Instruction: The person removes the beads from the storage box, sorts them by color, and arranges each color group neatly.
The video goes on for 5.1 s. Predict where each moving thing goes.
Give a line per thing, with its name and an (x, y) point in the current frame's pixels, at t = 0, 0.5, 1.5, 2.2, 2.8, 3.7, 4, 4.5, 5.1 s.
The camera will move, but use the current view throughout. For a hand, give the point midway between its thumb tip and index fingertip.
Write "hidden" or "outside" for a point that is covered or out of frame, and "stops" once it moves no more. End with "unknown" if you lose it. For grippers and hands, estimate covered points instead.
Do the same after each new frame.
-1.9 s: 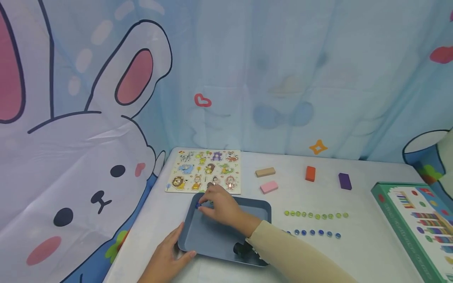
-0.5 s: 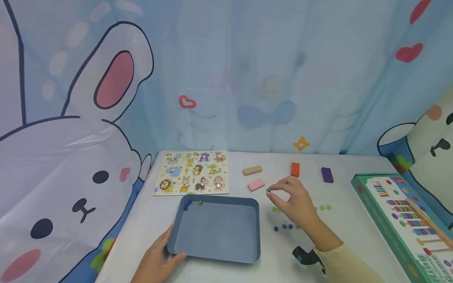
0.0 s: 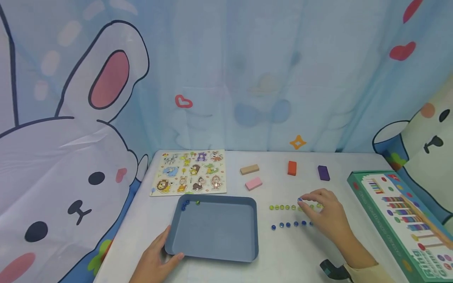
blue glass bead: (300, 200) (323, 214) (326, 224) stops
right hand: (306, 201) (328, 215) (333, 224) (316, 205) (249, 198) (200, 208) (195, 209) (191, 208) (189, 208)

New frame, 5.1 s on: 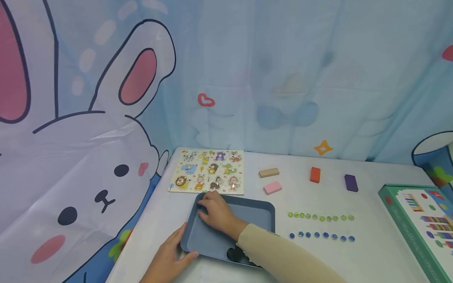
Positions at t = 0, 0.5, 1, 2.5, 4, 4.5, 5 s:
blue glass bead: hidden hidden hidden (248, 187) (355, 221) (359, 232) (359, 238)
right hand: (205, 207) (205, 211) (201, 216) (254, 190) (359, 223) (365, 233) (365, 238)

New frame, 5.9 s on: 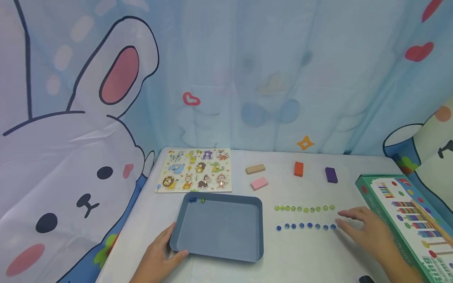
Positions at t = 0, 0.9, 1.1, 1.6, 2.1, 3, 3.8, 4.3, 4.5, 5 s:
right hand: (342, 218) (249, 199) (230, 199) (206, 202) (197, 208) (194, 206) (200, 209) (207, 209) stops

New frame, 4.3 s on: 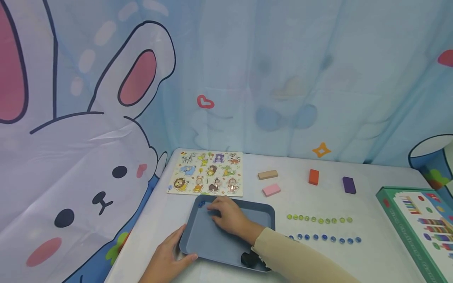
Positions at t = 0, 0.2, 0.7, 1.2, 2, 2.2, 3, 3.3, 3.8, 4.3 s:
green glass bead: hidden hidden hidden hidden (220, 212) (226, 209) (261, 196) (283, 194) (321, 195) (344, 204)
right hand: (216, 213) (216, 214) (219, 215) (223, 217) (226, 214) (232, 211) (267, 197) (289, 196) (327, 197) (351, 206)

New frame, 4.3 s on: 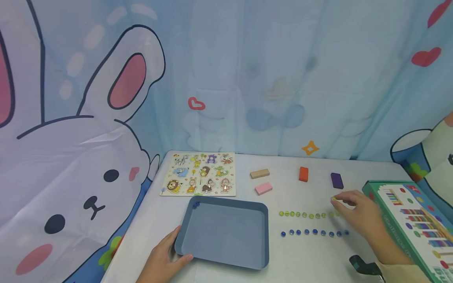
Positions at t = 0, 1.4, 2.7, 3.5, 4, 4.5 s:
green glass bead: (333, 199) (344, 213) stops
right hand: (339, 201) (352, 211) (253, 183) (209, 198) (201, 205) (200, 207)

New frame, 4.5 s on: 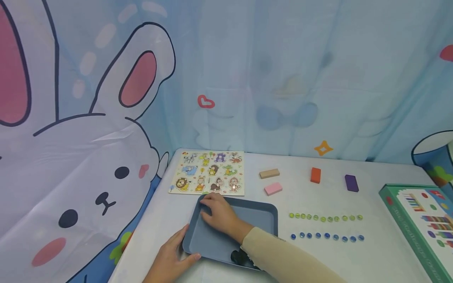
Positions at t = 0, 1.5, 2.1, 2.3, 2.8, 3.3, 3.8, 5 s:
blue glass bead: hidden hidden (211, 211) (211, 214) (221, 202) (242, 197) (270, 190) (359, 214)
right hand: (208, 206) (210, 212) (216, 212) (217, 212) (226, 204) (247, 200) (276, 192) (366, 214)

